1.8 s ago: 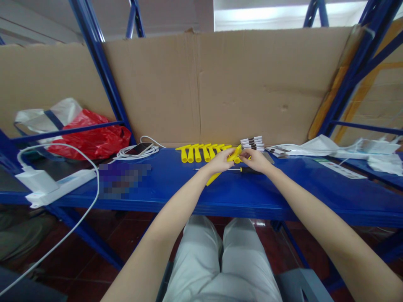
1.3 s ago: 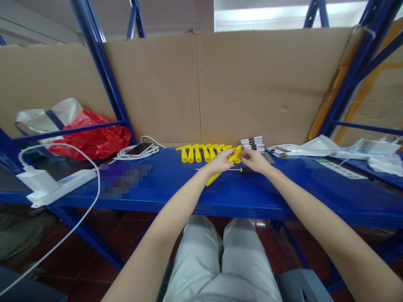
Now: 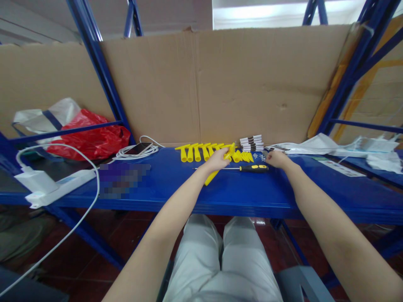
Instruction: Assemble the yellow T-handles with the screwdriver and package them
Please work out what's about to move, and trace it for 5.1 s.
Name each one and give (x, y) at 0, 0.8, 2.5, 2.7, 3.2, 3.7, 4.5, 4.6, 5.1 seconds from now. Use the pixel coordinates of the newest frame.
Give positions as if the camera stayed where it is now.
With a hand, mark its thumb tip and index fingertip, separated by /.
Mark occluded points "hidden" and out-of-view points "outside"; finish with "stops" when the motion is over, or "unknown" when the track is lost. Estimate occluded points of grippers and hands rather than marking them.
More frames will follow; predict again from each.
black and yellow screwdriver: (241, 169) (241, 169) (241, 169) (241, 169) (241, 169) (241, 169) (241, 168) (244, 163) (254, 156)
left hand: (227, 160)/(232, 153) (233, 158)/(236, 152) (220, 154)/(215, 143) (219, 154)/(215, 142) (218, 157)/(216, 145) stops
right hand: (267, 160)/(266, 163) (267, 156)/(265, 159) (258, 158)/(253, 158) (258, 158)/(254, 158) unknown

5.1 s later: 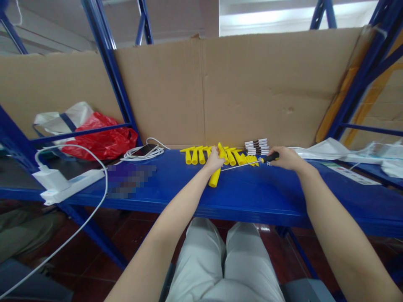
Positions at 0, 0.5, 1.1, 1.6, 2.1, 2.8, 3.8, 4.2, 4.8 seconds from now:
black and yellow screwdriver: (260, 160) (272, 152) (267, 151) (267, 151) (267, 150) (266, 150) (265, 150) stops
right hand: (270, 161)/(266, 156) (281, 155)/(281, 150) (278, 153)/(279, 150) (278, 153)/(279, 150) (278, 153)/(279, 149) (278, 153)/(276, 149) (276, 151)/(276, 150) (273, 156)/(276, 153) (274, 156)/(272, 152)

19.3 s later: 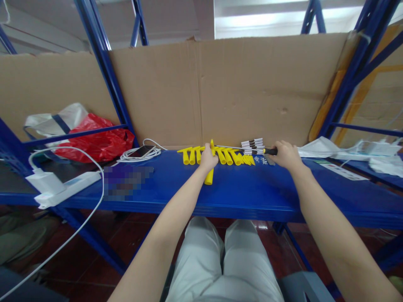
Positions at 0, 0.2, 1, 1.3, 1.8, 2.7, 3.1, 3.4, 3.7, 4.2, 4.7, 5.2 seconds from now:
black and yellow screwdriver: (259, 150) (258, 152) (258, 152) (258, 152) (257, 154) (258, 154) (258, 156) (258, 157) (258, 157) (259, 161) (259, 161) (258, 164)
right hand: (268, 153)/(269, 150) (268, 155)/(268, 151) (268, 154)/(267, 152) (267, 157)/(268, 153) (267, 157)/(265, 153) (266, 160)/(265, 156) (267, 161)/(267, 159) (267, 163)/(268, 160) (266, 163)/(267, 164) (268, 168)/(271, 165) stops

